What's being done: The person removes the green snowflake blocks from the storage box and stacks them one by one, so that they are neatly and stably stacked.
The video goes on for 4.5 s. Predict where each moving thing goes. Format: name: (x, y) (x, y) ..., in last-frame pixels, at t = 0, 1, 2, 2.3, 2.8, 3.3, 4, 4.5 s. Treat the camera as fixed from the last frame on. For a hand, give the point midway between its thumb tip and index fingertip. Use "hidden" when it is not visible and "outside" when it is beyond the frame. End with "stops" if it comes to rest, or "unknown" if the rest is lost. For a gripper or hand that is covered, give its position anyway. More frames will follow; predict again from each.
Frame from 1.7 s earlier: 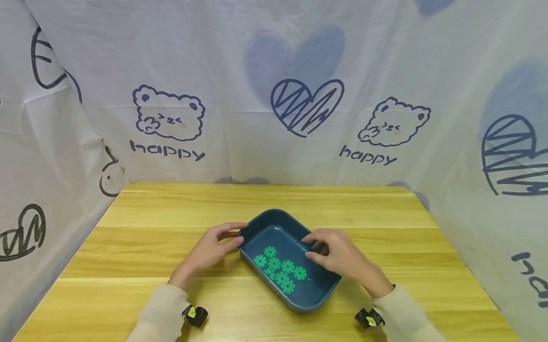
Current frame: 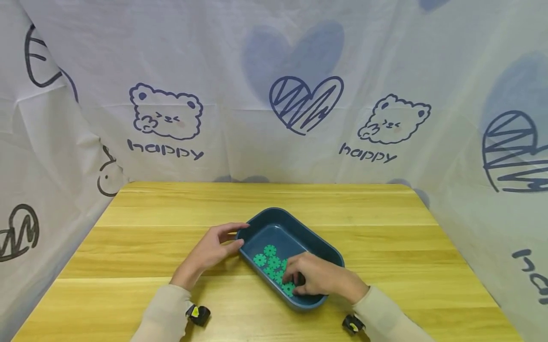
green snowflake block: (289, 289) (303, 255) (326, 236) (338, 232) (345, 238) (350, 240) (356, 243) (356, 245)
right hand: (285, 282) (300, 252) (324, 234) (335, 232) (340, 234) (344, 238) (351, 240) (349, 241)

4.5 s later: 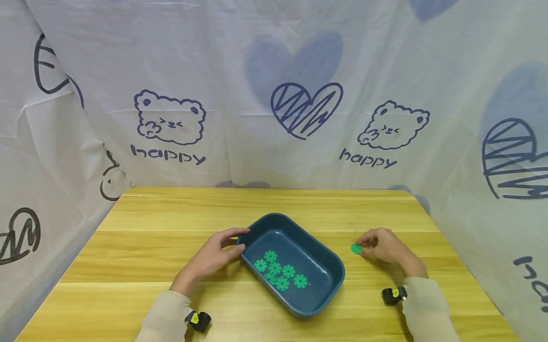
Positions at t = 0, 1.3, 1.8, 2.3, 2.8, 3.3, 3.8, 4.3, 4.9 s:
right hand: (351, 245) (311, 256) (300, 269) (296, 275) stops

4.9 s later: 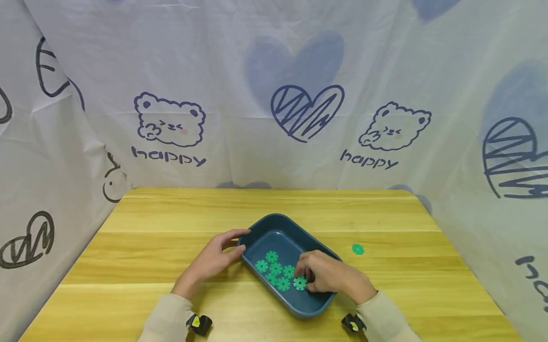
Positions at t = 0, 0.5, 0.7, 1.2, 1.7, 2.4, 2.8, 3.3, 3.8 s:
green snowflake block: (300, 283) (301, 278) (305, 274) (327, 256) (351, 249) (358, 247) stops
right hand: (296, 277) (297, 272) (301, 269) (323, 254) (348, 246) stops

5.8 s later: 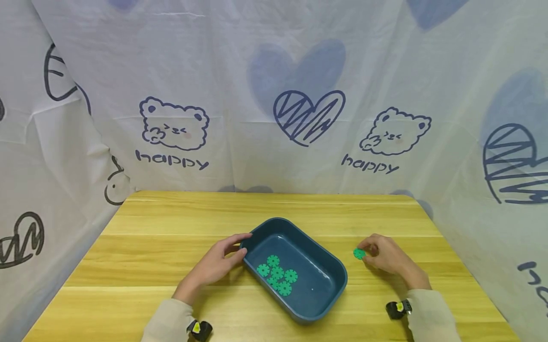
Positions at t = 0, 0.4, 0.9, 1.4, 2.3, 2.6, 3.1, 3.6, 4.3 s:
right hand: (353, 250) (353, 250) (339, 244) (309, 262) (289, 267) (287, 269) (289, 270) (287, 274) (290, 278)

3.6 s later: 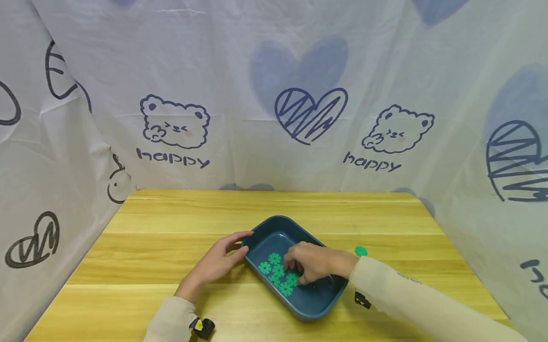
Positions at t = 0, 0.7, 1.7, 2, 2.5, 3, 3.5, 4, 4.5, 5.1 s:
green snowflake block: (292, 279) (296, 282) (338, 250) (345, 248) (354, 245) (358, 245) (360, 247) (381, 279) stops
right hand: (289, 272) (291, 277) (330, 248) (339, 247) (347, 243) (350, 243) (352, 244) (353, 246) (363, 260) (370, 273)

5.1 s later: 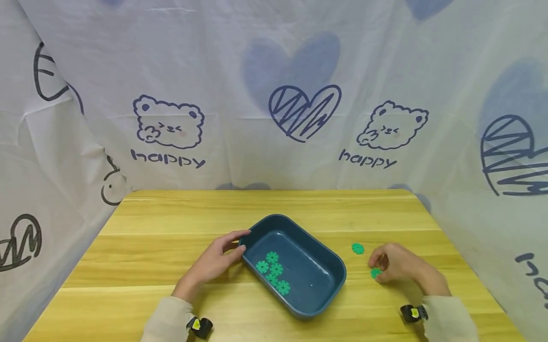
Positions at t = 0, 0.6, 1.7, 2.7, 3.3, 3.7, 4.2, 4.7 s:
green snowflake block: (377, 273) (373, 268) (359, 246) stops
right hand: (367, 270) (365, 267) (351, 243) stops

